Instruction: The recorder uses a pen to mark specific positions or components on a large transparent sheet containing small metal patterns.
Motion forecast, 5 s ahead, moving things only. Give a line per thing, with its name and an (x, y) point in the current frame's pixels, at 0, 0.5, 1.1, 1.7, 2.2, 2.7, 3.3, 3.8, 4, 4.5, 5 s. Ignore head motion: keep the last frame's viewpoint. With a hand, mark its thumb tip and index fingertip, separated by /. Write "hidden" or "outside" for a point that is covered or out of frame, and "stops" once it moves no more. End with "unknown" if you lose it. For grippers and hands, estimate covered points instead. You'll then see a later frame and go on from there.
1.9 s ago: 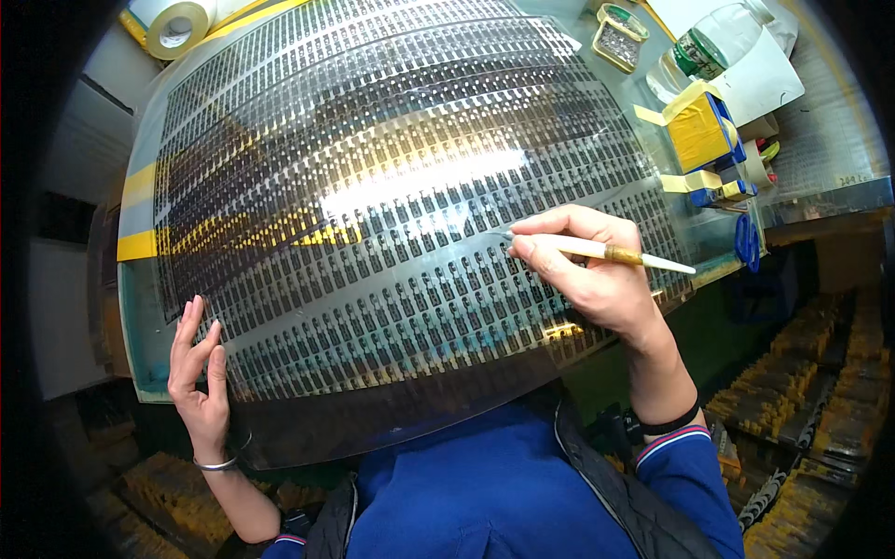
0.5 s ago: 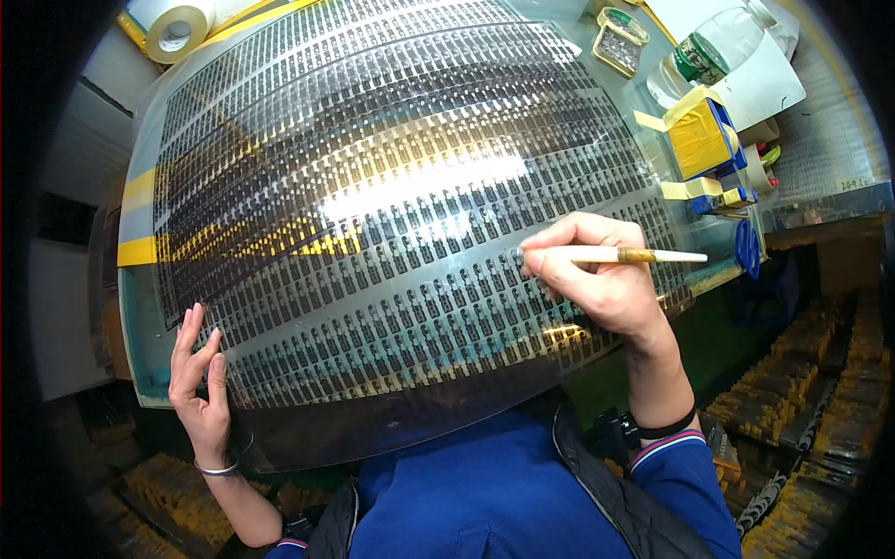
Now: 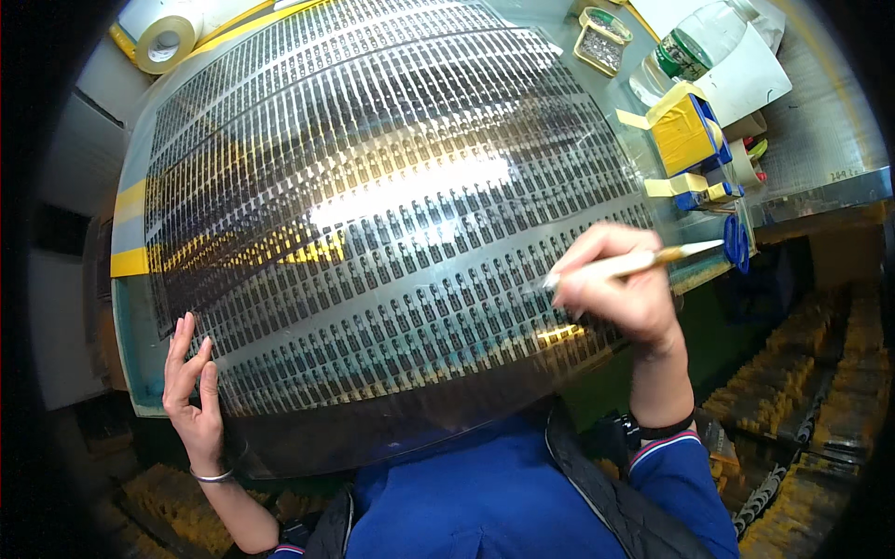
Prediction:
white pen with yellow tape band: (632, 261) (621, 251) (538, 330) (663, 246) (656, 265) (598, 255) (431, 380) (457, 299) (455, 303) (456, 298) (509, 241)
large transparent patterned sheet: (406, 252) (402, 245) (406, 243) (405, 239) (411, 235) (364, 244) (320, 276) (356, 257) (356, 257) (356, 257) (291, 282)
left hand: (207, 363)/(207, 337) (204, 360)/(205, 335) (201, 361)/(203, 337) (199, 362)/(200, 338) (200, 362)/(203, 337) (224, 348)/(221, 321) (177, 380)/(162, 358) (220, 387)/(215, 374) (219, 390)/(213, 377) (217, 388)/(216, 377) (218, 385)/(215, 366)
right hand: (565, 279)/(560, 272) (546, 244)/(542, 236) (502, 330)/(503, 287) (610, 222)/(594, 214) (592, 262)/(585, 254) (564, 225)/(570, 191) (368, 342)/(352, 312) (377, 299)/(379, 290) (374, 309)/(375, 298) (377, 312)/(376, 303) (449, 190)/(443, 167)

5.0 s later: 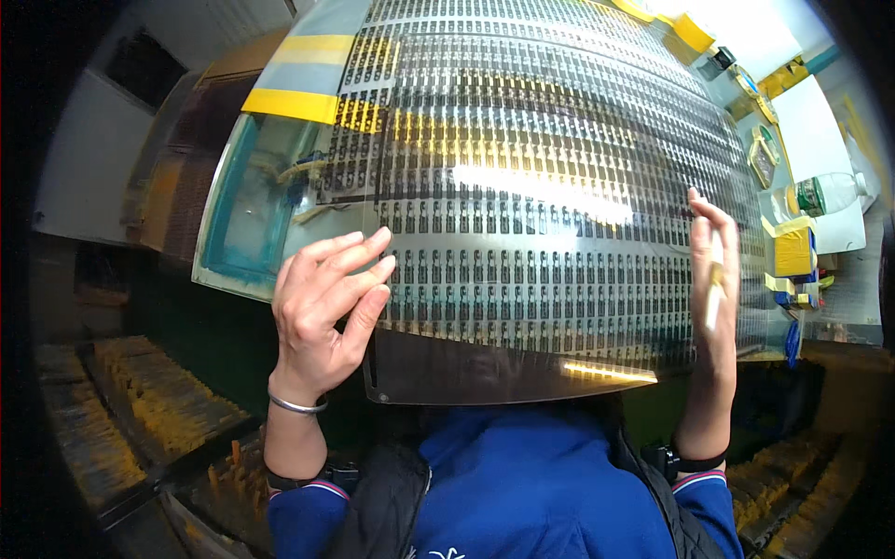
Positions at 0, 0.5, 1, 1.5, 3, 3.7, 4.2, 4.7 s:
white pen with yellow tape band: (717, 274) (652, 405) (552, 457) (681, 425) (716, 372) (725, 390) (726, 383) (718, 380)
large transparent patterned sheet: (566, 224) (574, 234) (586, 228) (619, 223) (582, 252) (585, 237) (580, 232) (564, 219)
left hand: (383, 287)/(387, 265) (292, 285)/(308, 260) (370, 303)/(388, 336) (356, 281)/(380, 318) (400, 419)/(383, 369) (347, 309)/(350, 280) (330, 316)/(334, 286) (333, 322)/(327, 286)
right hand: (699, 223)/(688, 203) (600, 416)/(567, 412) (526, 453)/(523, 424) (646, 445)/(619, 436) (686, 349)/(699, 331) (690, 371)/(708, 351) (691, 365)/(708, 340) (681, 366)/(701, 344)

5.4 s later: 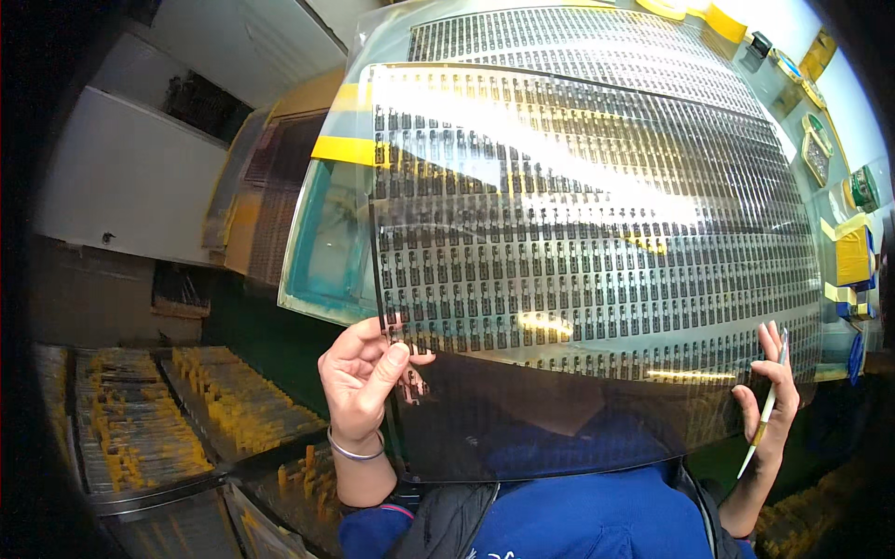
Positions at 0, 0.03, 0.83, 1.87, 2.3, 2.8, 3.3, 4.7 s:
white pen with yellow tape band: (770, 406) (770, 406) (764, 406) (740, 428) (824, 405) (809, 391) (798, 387) (778, 368)
large transparent patterned sheet: (598, 252) (600, 252) (609, 269) (643, 275) (631, 282) (666, 285) (663, 275) (668, 267)
left hand: (399, 348)/(398, 320) (400, 347)/(398, 320) (393, 341)/(390, 309) (546, 377)/(559, 322) (513, 373)/(500, 304) (489, 376)/(477, 311) (486, 371)/(471, 306) unknown

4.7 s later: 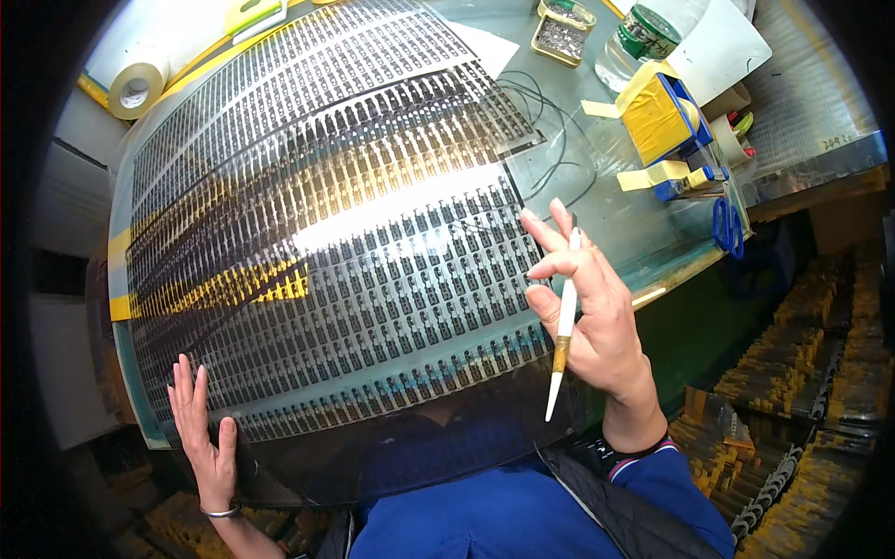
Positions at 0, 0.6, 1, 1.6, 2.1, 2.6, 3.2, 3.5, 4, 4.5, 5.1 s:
white pen with yellow tape band: (566, 324) (642, 347) (626, 290) (551, 316) (580, 297) (565, 271) (653, 260) (478, 300) (495, 416) (516, 299) (626, 299)
large transparent patterned sheet: (322, 300) (323, 298) (310, 309) (300, 307) (289, 281) (296, 282) (314, 240) (277, 263) (269, 233) (218, 270) (182, 279)
right hand: (526, 292)/(540, 271) (597, 375)/(554, 360) (576, 238)/(558, 233) (497, 304)/(508, 272) (519, 253)/(517, 238) (511, 230)/(511, 220) (615, 207)/(611, 195) (439, 287)/(449, 238) (414, 396)/(414, 397) (447, 266)/(450, 232) (554, 224)/(547, 218)

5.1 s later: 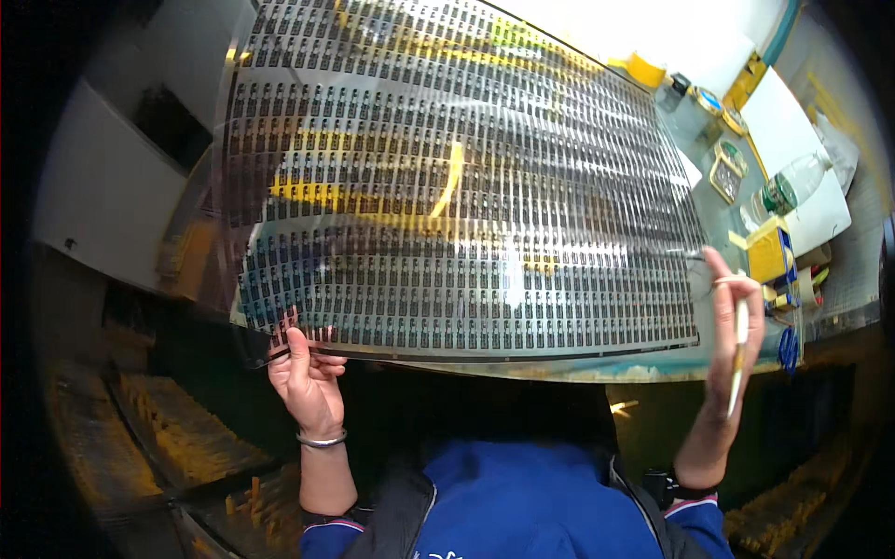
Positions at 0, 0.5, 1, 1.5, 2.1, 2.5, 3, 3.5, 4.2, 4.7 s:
white pen with yellow tape band: (741, 347) (758, 317) (774, 338) (763, 341) (758, 343) (755, 344) (755, 350) (756, 347) (752, 357) (734, 348)
large transparent patterned sheet: (468, 182) (498, 171) (546, 194) (533, 203) (523, 198) (522, 199) (525, 194) (516, 191) (519, 189) (473, 197)
left hand: (289, 325)/(310, 329) (287, 327)/(291, 303) (254, 315)/(258, 295) (249, 316)/(252, 303) (242, 320)/(247, 318) (242, 320)/(247, 315) (242, 318)/(247, 313) (245, 316)/(252, 298) (240, 322)/(248, 319) (243, 323)/(252, 315)
right hand: (719, 290)/(714, 287) (726, 280)/(739, 290) (746, 279)/(754, 293) (733, 287)/(727, 277) (733, 291)/(721, 272) (730, 293)/(719, 277) (730, 298)/(720, 281) (720, 302)/(728, 280) (714, 308)/(724, 284) (704, 303)/(720, 279)

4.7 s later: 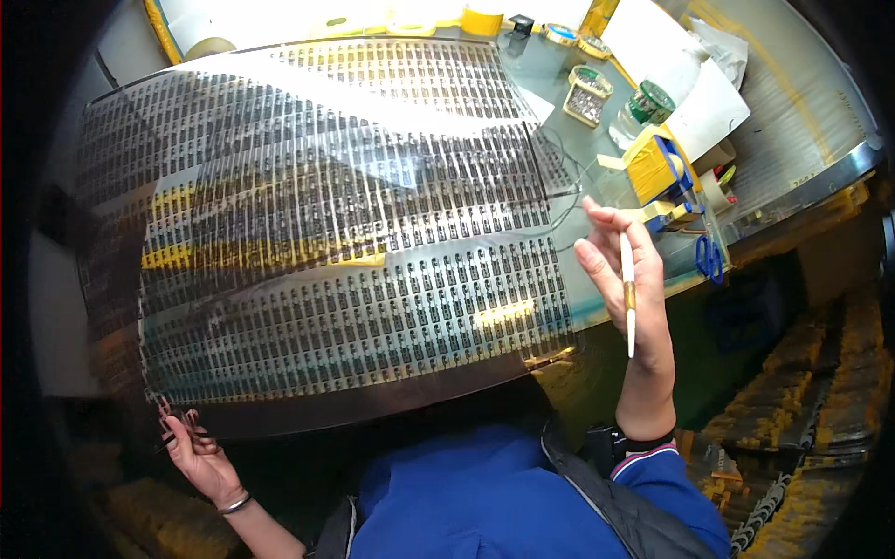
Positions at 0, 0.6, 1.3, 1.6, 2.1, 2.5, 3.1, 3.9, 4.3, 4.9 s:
white pen with yellow tape band: (629, 285) (547, 408) (530, 325) (534, 330) (535, 330) (529, 333) (484, 458) (489, 353) (523, 342) (573, 356)
large transparent patterned sheet: (319, 217) (339, 243) (322, 247) (304, 257) (301, 264) (298, 262) (318, 231) (258, 287) (260, 296) (324, 282)
left hand: (170, 421)/(174, 410) (180, 417)/(182, 401) (244, 416)/(233, 385) (159, 423)/(203, 376) (181, 342)/(197, 318) (193, 338)/(203, 320) (186, 348)/(191, 332) outside/(272, 545) (184, 427)/(202, 437) (358, 432)/(374, 429)
right hand: (573, 248)/(588, 215) (483, 437)/(470, 431) (495, 307)/(499, 273) (500, 315)/(497, 285) (498, 315)/(502, 290) (490, 317)/(496, 291) (431, 490)/(429, 469) (448, 341)/(449, 310) (478, 318)/(481, 296) (509, 313)/(523, 302)

